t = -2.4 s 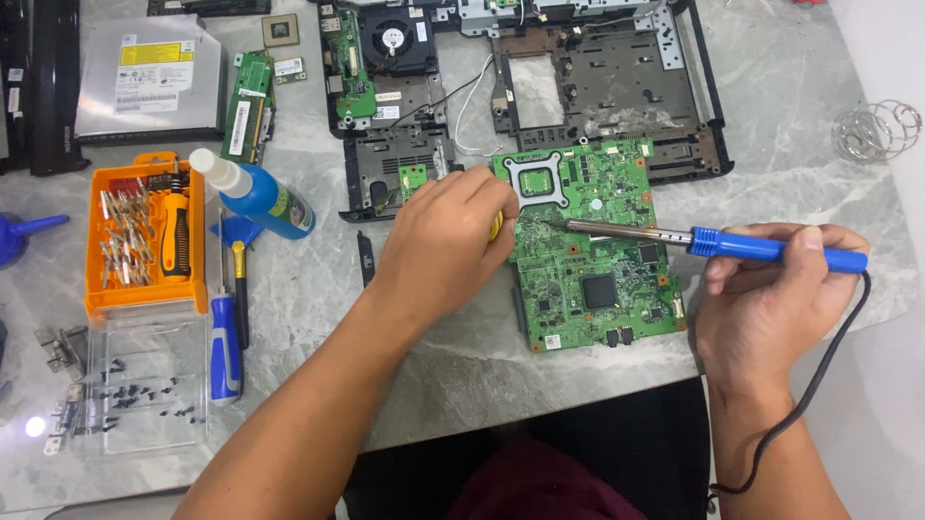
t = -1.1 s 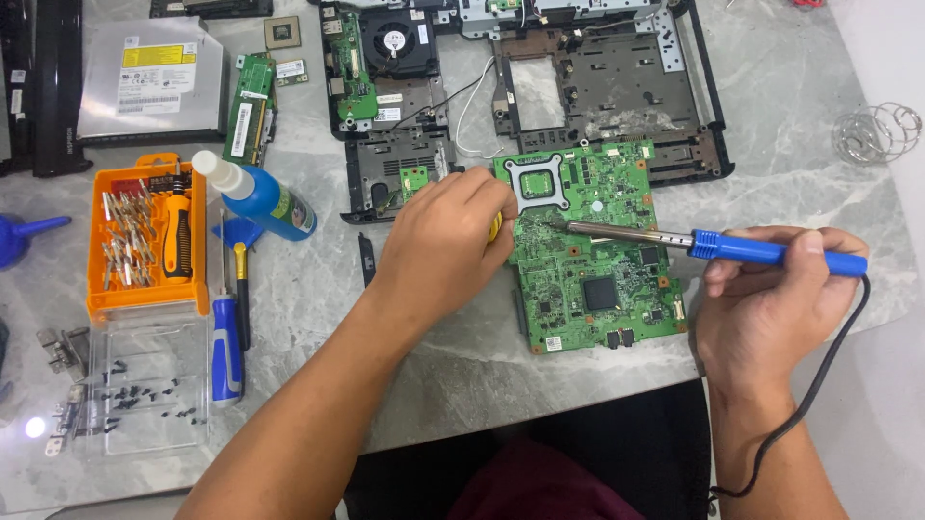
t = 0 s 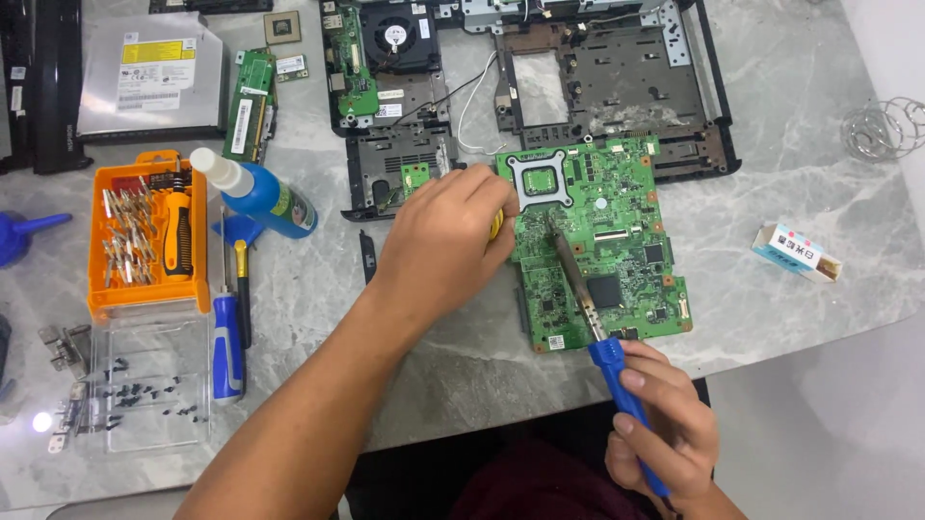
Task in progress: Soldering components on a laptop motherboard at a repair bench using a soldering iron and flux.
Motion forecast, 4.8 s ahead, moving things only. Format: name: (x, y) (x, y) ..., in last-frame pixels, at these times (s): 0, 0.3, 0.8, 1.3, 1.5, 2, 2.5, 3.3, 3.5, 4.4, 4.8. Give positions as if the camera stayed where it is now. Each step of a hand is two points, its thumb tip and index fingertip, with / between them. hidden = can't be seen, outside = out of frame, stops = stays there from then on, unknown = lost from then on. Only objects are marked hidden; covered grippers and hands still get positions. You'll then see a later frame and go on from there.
blue-handled soldering iron: (606, 352) (602, 355) (602, 355) (603, 354) (601, 357) (611, 362) (600, 357) (611, 361) (628, 359) (610, 355) (604, 356)
right hand: (623, 433)/(617, 413) (616, 434)/(613, 417) (616, 441)/(612, 415) (623, 446)/(609, 423) (619, 454)/(604, 427) (622, 452)/(616, 430) (615, 442)/(610, 424) (637, 440)/(633, 431) (655, 449)/(648, 431) (633, 444)/(626, 424) (622, 439)/(617, 425)

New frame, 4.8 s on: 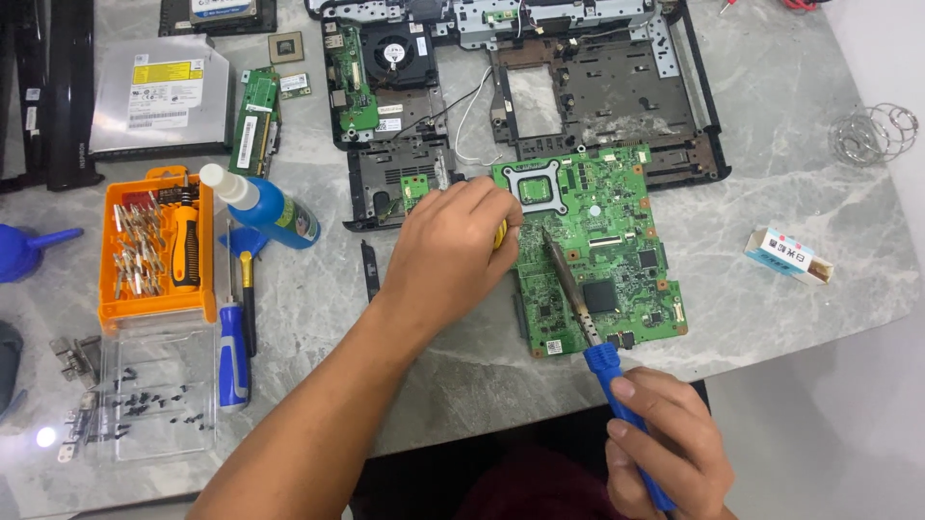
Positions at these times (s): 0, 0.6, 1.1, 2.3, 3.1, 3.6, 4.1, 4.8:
small yellow solder wire spool: (500, 234) (502, 234) (504, 237) (505, 236) (508, 236) (509, 237) (510, 237) (469, 209)
left hand: (503, 223)/(508, 226) (506, 222)/(510, 227) (505, 225)/(511, 230) (505, 228)/(513, 230) (509, 227)/(514, 230) (511, 229)/(514, 233) (514, 227)/(517, 232) (495, 200)/(486, 203)

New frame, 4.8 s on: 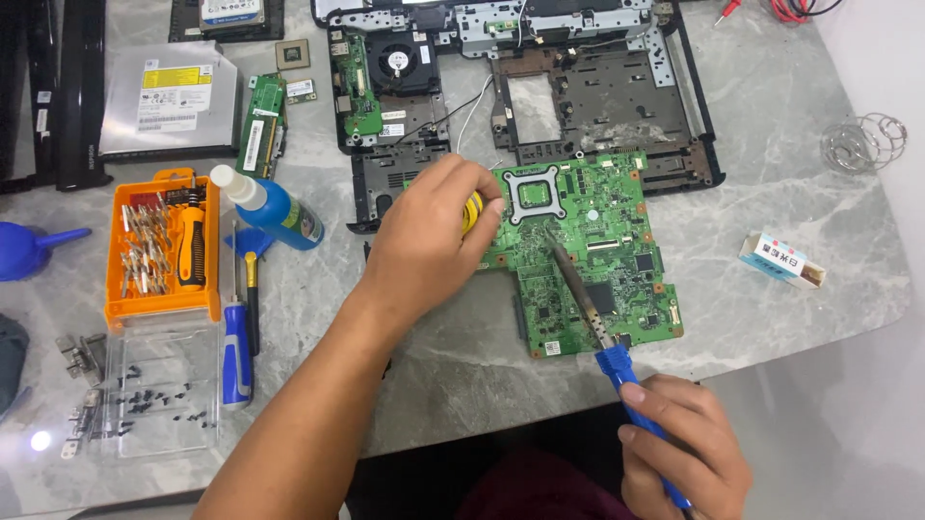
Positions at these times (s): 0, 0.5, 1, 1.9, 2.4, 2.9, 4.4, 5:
blue-handled soldering iron: (614, 361) (597, 363) (696, 362) outside outside outside outside outside
small yellow solder wire spool: (471, 212) (467, 212) (461, 209) (463, 214) (469, 217) (476, 235) stops
left hand: (496, 204)/(488, 206) (492, 199)/(487, 205) (487, 194)/(482, 200) (494, 203)/(487, 208) (497, 209)/(485, 217) (507, 220)/(492, 238) stops
right hand: (633, 438)/(623, 431) (616, 445)/(601, 433) (726, 436)/(733, 440) outside outside outside outside outside

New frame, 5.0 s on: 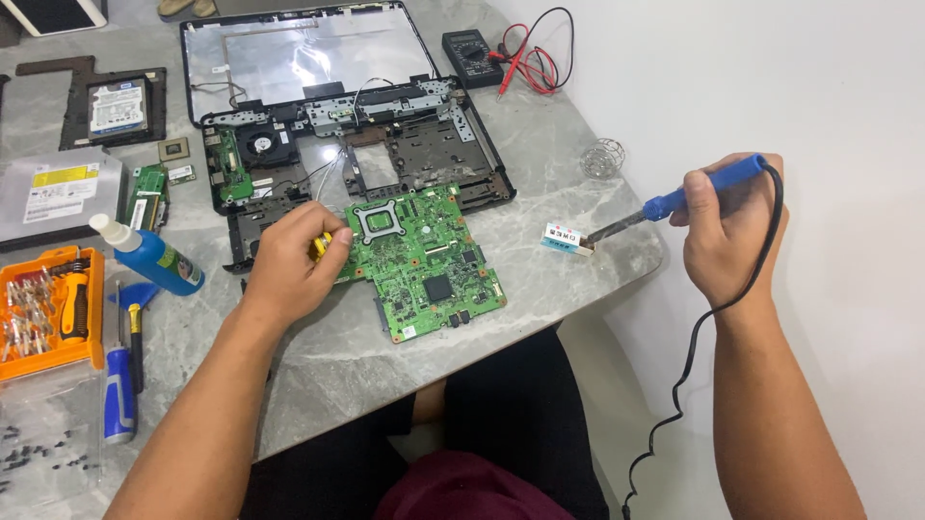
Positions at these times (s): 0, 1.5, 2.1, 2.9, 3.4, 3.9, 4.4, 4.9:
blue-handled soldering iron: (665, 205) (653, 204) (675, 200) (602, 305) stops
small yellow solder wire spool: (321, 244) (323, 246) (323, 246) (317, 246) (313, 244) (328, 248) (292, 225) (296, 242)
left hand: (346, 230)/(338, 245) (347, 234)/(339, 247) (348, 233)/(340, 246) (348, 227)/(332, 244) (345, 227)/(327, 242) (353, 238)/(348, 235) (342, 229)/(328, 234) (319, 223)/(313, 234)
right hand: (698, 171)/(705, 180) (679, 168)/(678, 186) (720, 172)/(731, 178) (669, 310)/(650, 313) (660, 310)/(645, 317) (652, 323)/(649, 330) (647, 327)/(641, 334) (656, 314)/(647, 324)

